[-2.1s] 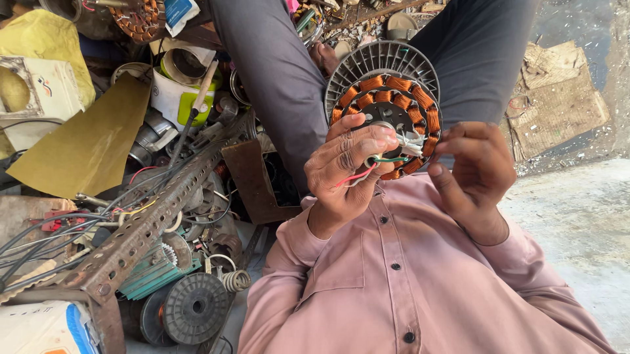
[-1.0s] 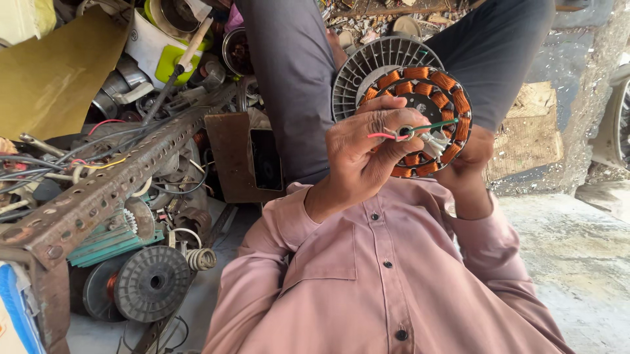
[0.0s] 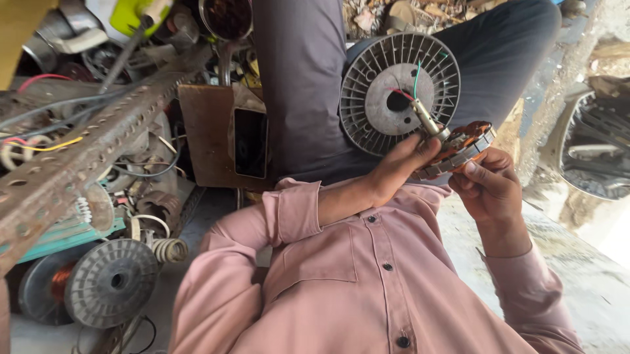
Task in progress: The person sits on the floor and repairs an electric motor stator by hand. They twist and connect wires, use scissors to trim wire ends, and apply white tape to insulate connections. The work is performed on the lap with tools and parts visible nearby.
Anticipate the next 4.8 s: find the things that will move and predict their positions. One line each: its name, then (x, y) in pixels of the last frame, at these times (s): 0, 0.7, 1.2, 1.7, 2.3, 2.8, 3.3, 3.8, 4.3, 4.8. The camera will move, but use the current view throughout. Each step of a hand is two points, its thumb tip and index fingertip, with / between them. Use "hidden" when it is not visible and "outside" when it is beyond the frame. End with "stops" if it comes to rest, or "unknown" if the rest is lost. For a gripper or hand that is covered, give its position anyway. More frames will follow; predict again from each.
copper-wound motor stator: (455, 150) (460, 157) (460, 147) (475, 123) (419, 99) (415, 103) (423, 99) (420, 100) (414, 104) (417, 104)
left hand: (433, 139)/(448, 137) (437, 148)/(461, 158) (431, 132)/(468, 147) (446, 109)/(482, 130) (388, 129)/(401, 118) (412, 97)/(419, 81) (419, 86)/(422, 75) (417, 86)/(419, 74) stops
right hand: (472, 167)/(467, 167) (479, 166)/(478, 172) (485, 149)/(481, 153) (497, 128)/(498, 137) (432, 93)/(441, 99) (422, 96)/(428, 97) (433, 95)/(437, 89) (428, 95)/(433, 87) (424, 84)/(428, 74) (427, 87)/(431, 83)

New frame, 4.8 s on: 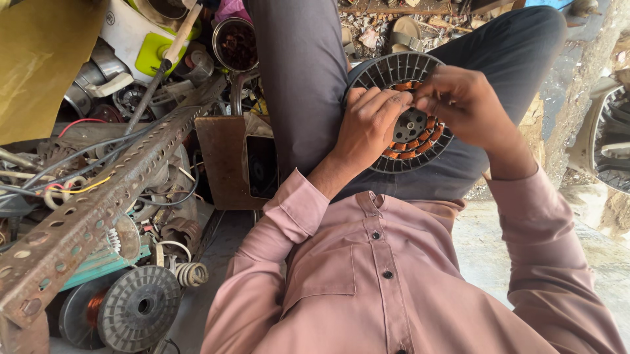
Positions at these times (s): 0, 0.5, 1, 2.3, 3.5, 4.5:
copper-wound motor stator: (408, 122) (409, 121) (411, 118) (396, 116) stops
left hand: (405, 107)/(408, 95) (415, 105)/(412, 97) (398, 121)/(404, 110) (387, 120)/(391, 117) (387, 103)/(395, 35) (392, 106)/(395, 31)
right hand: (417, 104)/(421, 101) (419, 97)/(429, 99) (431, 100)/(442, 98) (416, 113)/(419, 112) (421, 98)/(422, 103) (409, 95)/(405, 87)

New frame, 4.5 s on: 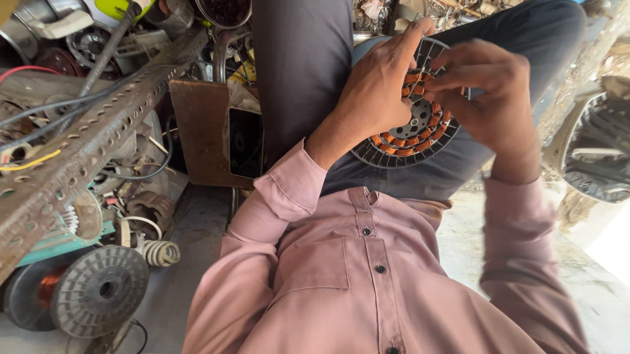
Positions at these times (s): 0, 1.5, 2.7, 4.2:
left hand: (408, 100)/(432, 17) (410, 94)/(433, 21) (401, 119)/(406, 113) (395, 125)/(453, 86)
right hand: (433, 93)/(433, 84) (419, 90)/(424, 81) (421, 75)/(443, 77) (438, 137)/(457, 102)

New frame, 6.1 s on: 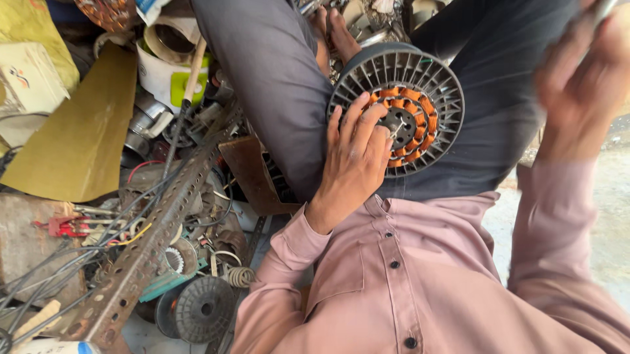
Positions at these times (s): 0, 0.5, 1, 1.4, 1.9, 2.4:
steel shaft tool: (602, 10) (419, 145) (412, 141) (401, 141) (419, 141) (418, 141)
right hand: outside/(596, 41) (423, 164)/(423, 149) (419, 153)/(418, 141) (413, 154)/(410, 141) (417, 159)/(413, 148) (414, 158)/(411, 150)

